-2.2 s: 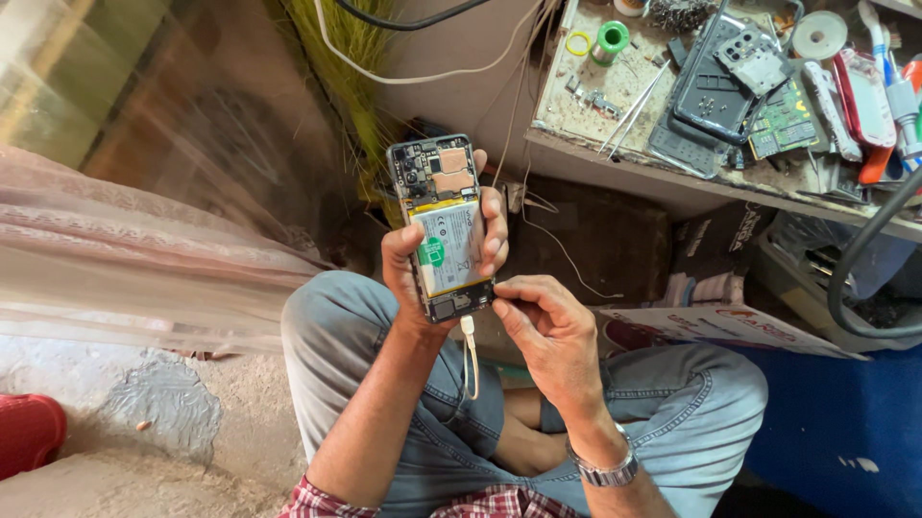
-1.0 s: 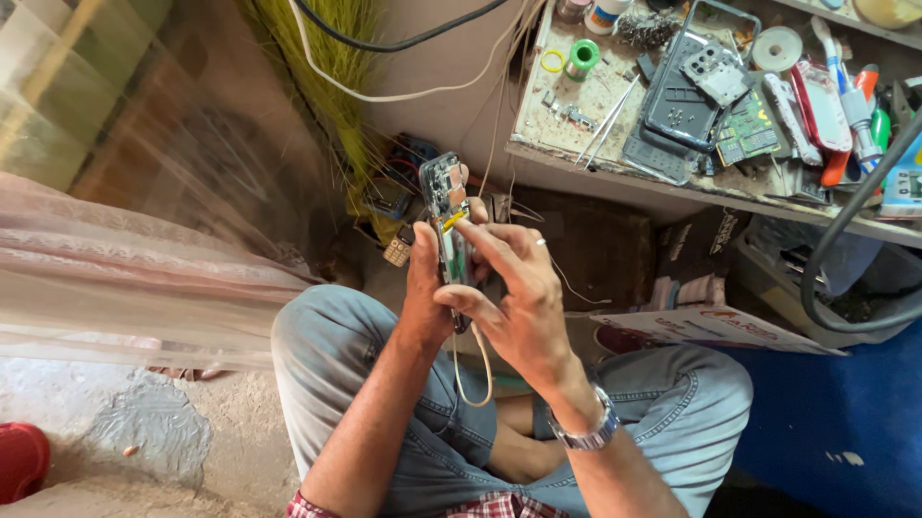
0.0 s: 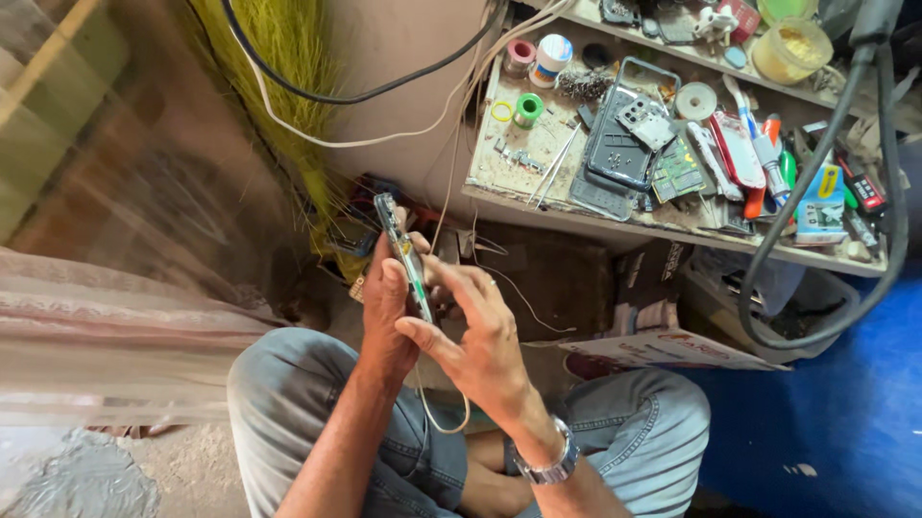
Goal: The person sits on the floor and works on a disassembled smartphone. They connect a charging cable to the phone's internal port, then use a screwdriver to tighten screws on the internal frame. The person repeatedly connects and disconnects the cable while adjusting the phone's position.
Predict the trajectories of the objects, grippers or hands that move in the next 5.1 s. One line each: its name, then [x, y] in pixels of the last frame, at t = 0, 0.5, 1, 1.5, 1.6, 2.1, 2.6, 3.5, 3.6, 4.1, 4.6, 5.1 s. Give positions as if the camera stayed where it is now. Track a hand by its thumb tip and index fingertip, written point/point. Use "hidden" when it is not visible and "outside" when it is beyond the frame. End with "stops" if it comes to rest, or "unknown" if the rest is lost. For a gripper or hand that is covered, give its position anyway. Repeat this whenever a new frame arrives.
disassembled smartphone: [405, 259] [424, 265] [427, 265] [429, 266] [430, 266] [422, 262] [424, 259] [423, 250] [424, 251] [379, 264] [426, 265] [431, 266]
left hand: [384, 268]/[400, 219] [410, 255]/[391, 215] [398, 250]/[399, 227] [388, 250]/[397, 231] [389, 249]/[398, 232] [382, 246]/[394, 232] [386, 244]/[398, 226] [416, 250]/[408, 217] [425, 254]/[398, 212] [340, 250]/[394, 213] [414, 258]/[394, 220] [393, 251]/[397, 226]
right hand: [401, 328]/[431, 262] [452, 296]/[444, 275] [459, 295]/[444, 272] [461, 292]/[447, 271] [464, 293]/[448, 273] [463, 312]/[450, 293] [461, 314]/[451, 294] [457, 305]/[452, 285] [454, 305]/[452, 284] [450, 317]/[451, 301] [459, 318]/[457, 290] [488, 311]/[474, 291]

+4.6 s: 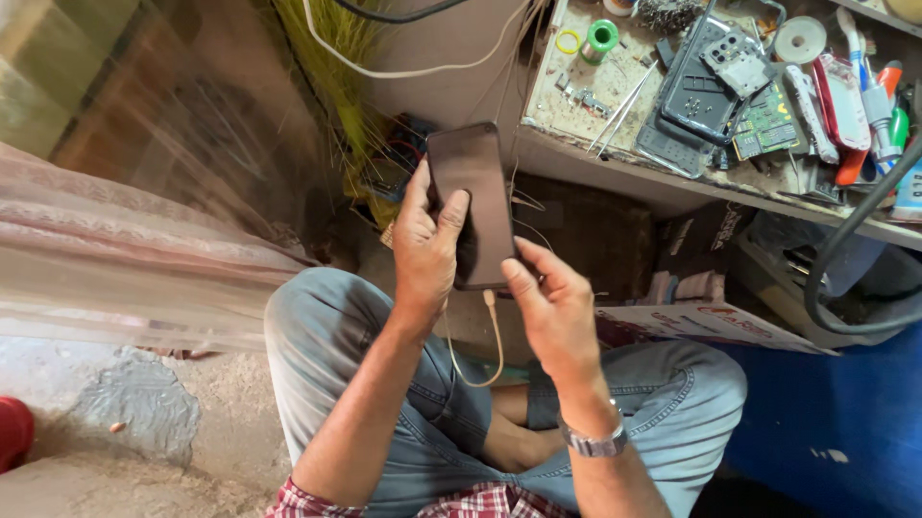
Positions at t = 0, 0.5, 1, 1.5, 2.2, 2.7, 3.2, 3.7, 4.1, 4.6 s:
disassembled smartphone: [473, 206] [478, 207] [476, 206] [476, 207] [472, 204] [410, 211] stops
white charging cable: [480, 384] [486, 396] [488, 396] [488, 390] [488, 388] [490, 377] [474, 380] [475, 364] [463, 308] [475, 369]
left hand: [461, 197]/[442, 154] [439, 187]/[446, 160] [437, 187]/[445, 162] [438, 188]/[442, 159] [438, 188]/[442, 153] [370, 180]/[432, 142] [363, 185]/[438, 136] [345, 183]/[429, 137] [346, 187]/[432, 144] [354, 188]/[432, 149]
right hand: [503, 266]/[502, 237] [534, 262]/[520, 240] [535, 263]/[519, 241] [533, 266]/[520, 242] [523, 265]/[514, 238] [481, 281]/[484, 260] [462, 300]/[468, 295] [452, 294]/[466, 288] stops

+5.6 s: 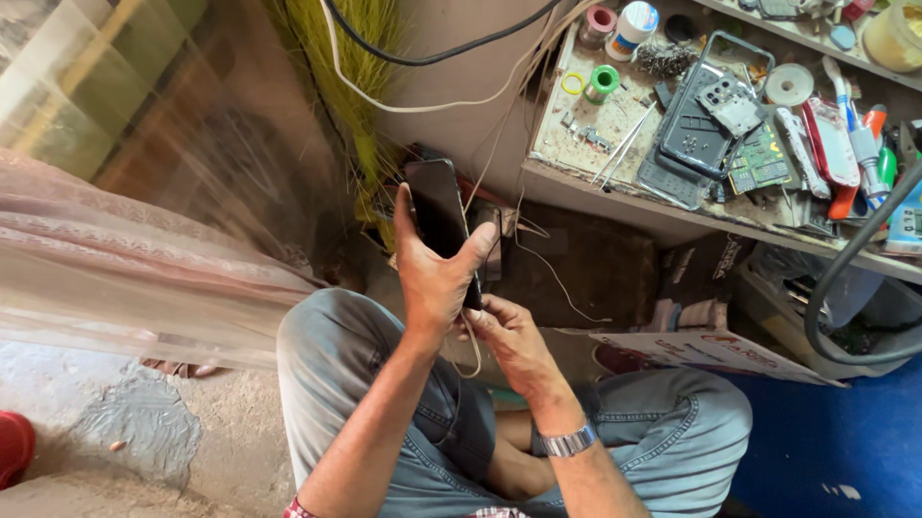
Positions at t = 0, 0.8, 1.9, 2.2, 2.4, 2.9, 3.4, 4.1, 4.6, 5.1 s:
disassembled smartphone: [442, 230] [422, 235] [449, 232] [454, 243] [452, 245] [458, 244] [455, 244] [455, 246] [465, 249] [453, 246]
white charging cable: [471, 371] [508, 373] [583, 274] stops
small white screwdriver: [866, 155] [866, 155] [866, 155] [869, 150] [855, 137] [695, 230] [514, 336] [513, 324] [500, 321] [497, 313]
left hand: [488, 229]/[404, 186] [381, 213]/[448, 171] [444, 214]/[465, 183] [427, 215]/[471, 190] [420, 212]/[469, 189] [414, 202]/[476, 187] [407, 202]/[483, 194] [404, 205]/[484, 198] [429, 222]/[486, 202] [418, 213]/[480, 203]
right hand: [472, 313]/[461, 312] [531, 293]/[534, 296] [803, 270]/[799, 269] [864, 151]/[895, 129] [857, 152]/[882, 121] outside/[921, 157] [509, 349]/[513, 320] [502, 327]/[509, 309] [486, 322]/[506, 323] [482, 323]/[486, 304]

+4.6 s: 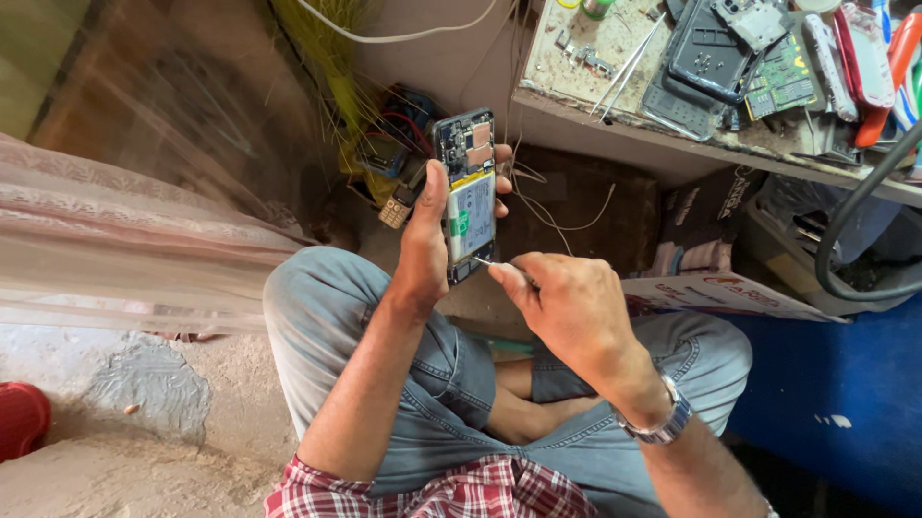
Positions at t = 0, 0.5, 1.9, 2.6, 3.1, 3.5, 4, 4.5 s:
disassembled smartphone: [467, 196] [453, 193] [441, 184] [443, 189] [441, 186] [442, 189] [442, 188] [433, 182]
small white screwdriver: [507, 272] [504, 264] [501, 251] [503, 252] [491, 245] [482, 245] [498, 248] [537, 228]
left hand: [425, 166]/[488, 142] [413, 157]/[480, 145] [395, 150]/[460, 125] [396, 154]/[457, 130] [395, 153]/[462, 134] [396, 150]/[470, 136] [394, 150]/[467, 133] [378, 141]/[460, 127]
right hand: [493, 274]/[514, 274] [489, 275]/[492, 254] [473, 260]/[497, 248] [484, 268]/[493, 240] [478, 254]/[492, 237] [478, 257]/[492, 238] [481, 259]/[488, 242] [520, 237]/[521, 216]

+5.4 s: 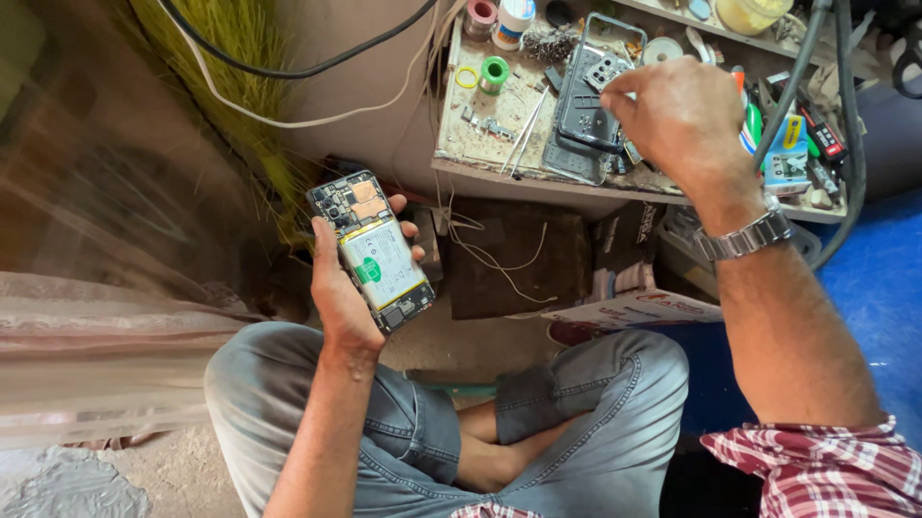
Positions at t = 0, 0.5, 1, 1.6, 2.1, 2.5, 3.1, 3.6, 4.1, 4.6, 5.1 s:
disassembled smartphone: [372, 252] [379, 249] [382, 253] [394, 254] [388, 253] stops
small white screwdriver: [622, 98] [519, 264] [463, 314] [431, 310] [442, 309] [434, 304] [433, 303] [465, 306] [457, 308] [456, 306] [464, 297]
left hand: [311, 219]/[377, 193] [325, 222]/[387, 193] [326, 226]/[391, 196] [351, 232]/[410, 206] [339, 233]/[403, 203] [340, 233]/[406, 204] [338, 233]/[402, 205] [328, 229]/[396, 200] stops
right hand: [605, 99]/[611, 94] [521, 280]/[516, 253] [451, 318]/[447, 298] [435, 326]/[444, 316] [434, 318]/[437, 298] [434, 317]/[439, 286] [435, 317]/[443, 294] [450, 320]/[449, 300] [440, 320]/[443, 300] [434, 321]/[443, 294] [445, 310]/[445, 288]

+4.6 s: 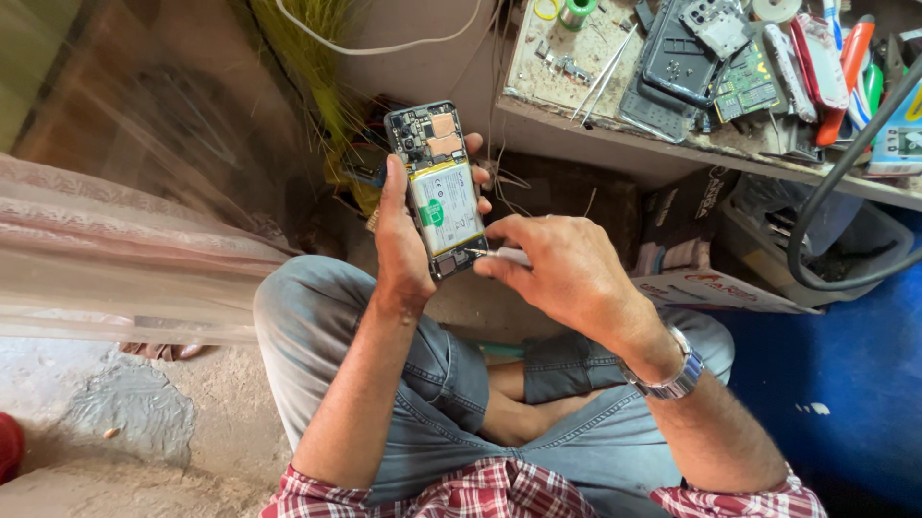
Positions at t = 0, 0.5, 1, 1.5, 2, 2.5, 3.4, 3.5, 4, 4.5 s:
small white screwdriver: [507, 255] [518, 246] [725, 88] [720, 94] [546, 254] [529, 254] [528, 247] [526, 245] [531, 244] [554, 243]
left hand: [384, 157]/[459, 133] [381, 154]/[457, 135] [381, 146]/[451, 126] [382, 152]/[444, 123] [398, 156]/[457, 128] [410, 160]/[470, 131] [405, 164]/[463, 138] [405, 163]/[463, 137] [404, 161]/[464, 134] [398, 160]/[463, 132]
right hand: [483, 268]/[494, 242] [497, 258]/[499, 234] [720, 61]/[727, 59] [708, 104]/[709, 52] [528, 259]/[534, 236] [513, 252]/[532, 255] [517, 256]/[522, 231] [516, 252]/[523, 229] [518, 251]/[526, 221] [539, 252]/[541, 232]

